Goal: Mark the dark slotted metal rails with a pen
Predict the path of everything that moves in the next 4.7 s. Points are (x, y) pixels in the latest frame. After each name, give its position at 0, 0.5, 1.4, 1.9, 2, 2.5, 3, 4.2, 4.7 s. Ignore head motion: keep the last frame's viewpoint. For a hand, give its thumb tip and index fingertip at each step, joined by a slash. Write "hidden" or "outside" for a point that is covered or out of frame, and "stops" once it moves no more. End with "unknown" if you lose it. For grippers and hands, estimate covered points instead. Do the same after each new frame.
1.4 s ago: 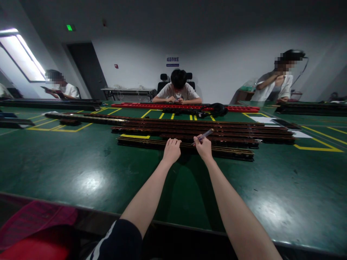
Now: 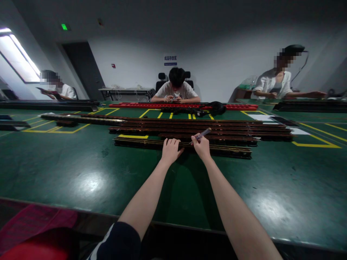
bundle of dark slotted metal rails: (182, 147) (180, 147) (176, 147) (175, 146) (175, 146) (174, 146) stops

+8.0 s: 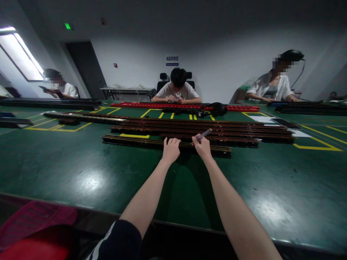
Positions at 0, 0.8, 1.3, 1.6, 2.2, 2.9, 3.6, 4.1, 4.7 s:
left hand: (176, 147)/(181, 142) (183, 148)/(182, 142) (184, 148)/(182, 142) (183, 148)/(182, 143) (184, 148)/(182, 143) (182, 147)/(180, 143) (181, 146)/(179, 142) (179, 146)/(181, 142) (178, 146)/(181, 143)

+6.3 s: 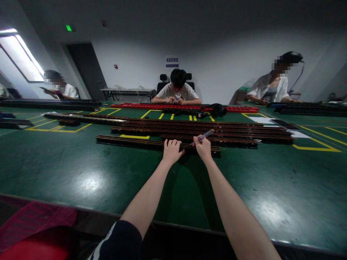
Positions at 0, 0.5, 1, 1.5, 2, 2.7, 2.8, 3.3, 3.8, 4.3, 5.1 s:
bundle of dark slotted metal rails: (159, 145) (156, 145) (154, 145) (153, 144) (153, 145) (151, 145) (151, 144) (151, 144) (151, 145) (149, 144) (147, 143)
left hand: (183, 149)/(182, 144) (182, 148)/(179, 143) (180, 147)/(180, 142) (179, 147)/(181, 144) (179, 147)/(181, 144) (176, 148)/(182, 143) (179, 148)/(183, 143) (183, 149)/(182, 144) (183, 148)/(182, 144) (182, 148)/(181, 144) (179, 147)/(182, 143)

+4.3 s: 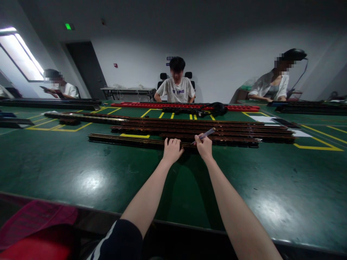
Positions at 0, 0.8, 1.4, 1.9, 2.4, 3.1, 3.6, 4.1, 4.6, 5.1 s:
grey marker pen: (204, 136) (204, 136) (204, 135) (204, 136) (206, 136) (206, 135) (206, 136) (208, 135) (208, 136) (213, 137)
bundle of dark slotted metal rails: (150, 143) (147, 142) (147, 143) (145, 143) (143, 143) stops
right hand: (194, 133)/(195, 140) (194, 133)/(195, 140) (194, 133)/(196, 141) (194, 134)/(195, 140) (196, 134)/(197, 140) (196, 134)/(197, 140) (197, 135)/(197, 140) (198, 134)/(199, 140) (199, 134)/(199, 141) (204, 134)/(204, 140)

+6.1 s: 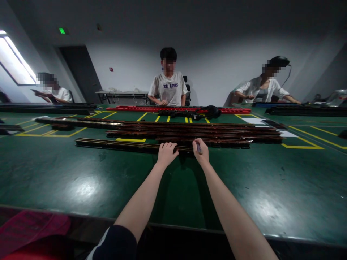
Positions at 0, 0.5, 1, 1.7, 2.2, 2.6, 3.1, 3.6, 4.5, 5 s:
bundle of dark slotted metal rails: (136, 147) (135, 147) (136, 147) (145, 148) (147, 148) (151, 148) (159, 149) (168, 149) (178, 150) (181, 150)
right hand: (193, 142)/(193, 145) (188, 152)/(188, 149) (191, 152)/(189, 147) (192, 151)/(193, 149) (187, 150)/(191, 148) (191, 151)/(192, 147) (192, 152)/(192, 149) (195, 156)/(192, 149) stops

